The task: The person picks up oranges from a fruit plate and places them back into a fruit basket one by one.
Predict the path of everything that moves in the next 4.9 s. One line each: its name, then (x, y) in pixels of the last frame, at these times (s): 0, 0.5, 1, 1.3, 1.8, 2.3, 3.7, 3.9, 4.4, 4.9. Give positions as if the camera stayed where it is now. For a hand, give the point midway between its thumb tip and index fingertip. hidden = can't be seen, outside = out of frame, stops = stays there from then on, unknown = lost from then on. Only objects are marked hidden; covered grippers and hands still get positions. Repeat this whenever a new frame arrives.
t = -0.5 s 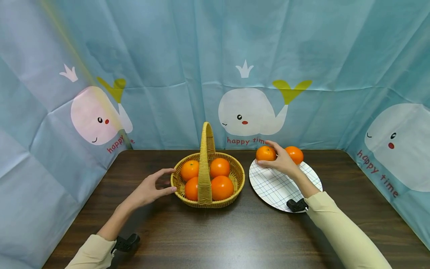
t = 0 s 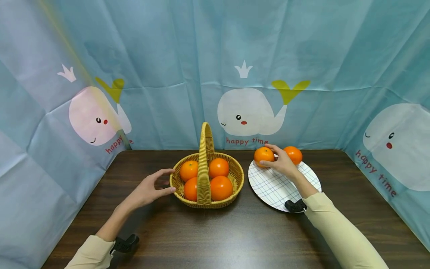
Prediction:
orange with small stem mark: (264, 157) (264, 157) (266, 159) (264, 160) (259, 160) (252, 160) (228, 163) (225, 164) (220, 165) (206, 166)
right hand: (259, 154) (260, 154) (262, 156) (260, 159) (254, 159) (249, 159) (225, 161) (222, 163) (224, 160) (249, 159)

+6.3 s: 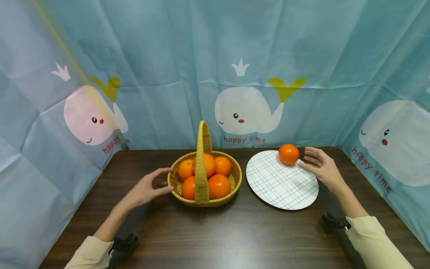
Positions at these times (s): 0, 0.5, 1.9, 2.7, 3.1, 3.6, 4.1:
smooth deep-colored orange: (288, 154) (288, 154) (288, 152) (265, 154) (253, 155) (245, 158) (237, 161)
right hand: (301, 157) (296, 153) (287, 150) (264, 153) (252, 154) (242, 157) (234, 162)

